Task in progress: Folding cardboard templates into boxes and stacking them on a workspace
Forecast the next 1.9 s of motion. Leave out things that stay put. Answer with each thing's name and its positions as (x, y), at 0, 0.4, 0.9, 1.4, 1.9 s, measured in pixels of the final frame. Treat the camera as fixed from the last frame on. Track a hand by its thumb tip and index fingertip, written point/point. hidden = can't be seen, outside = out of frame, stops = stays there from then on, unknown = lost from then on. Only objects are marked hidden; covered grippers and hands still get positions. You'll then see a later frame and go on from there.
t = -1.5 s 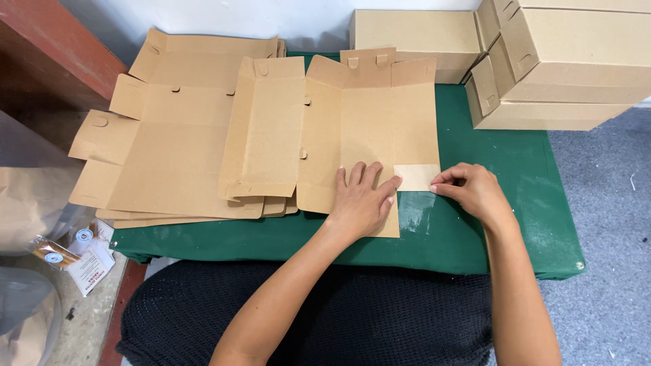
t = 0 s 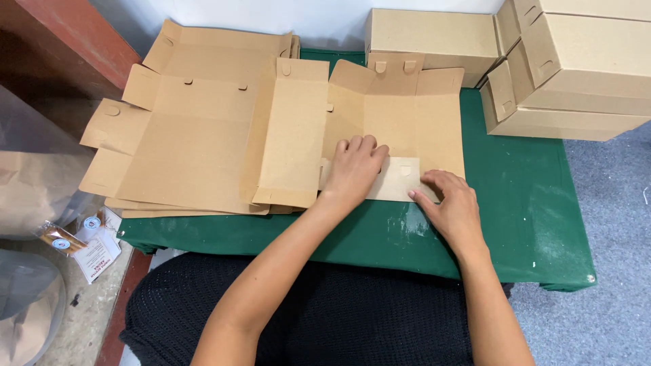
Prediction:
left hand: (377, 165)/(379, 156) (372, 181)/(377, 182) (374, 206)/(378, 193) (374, 205)/(383, 188) (373, 199)/(378, 192)
right hand: (413, 193)/(420, 179) (419, 201)/(421, 186) (410, 205)/(411, 192) (396, 205)/(396, 191) (401, 210)/(405, 197)

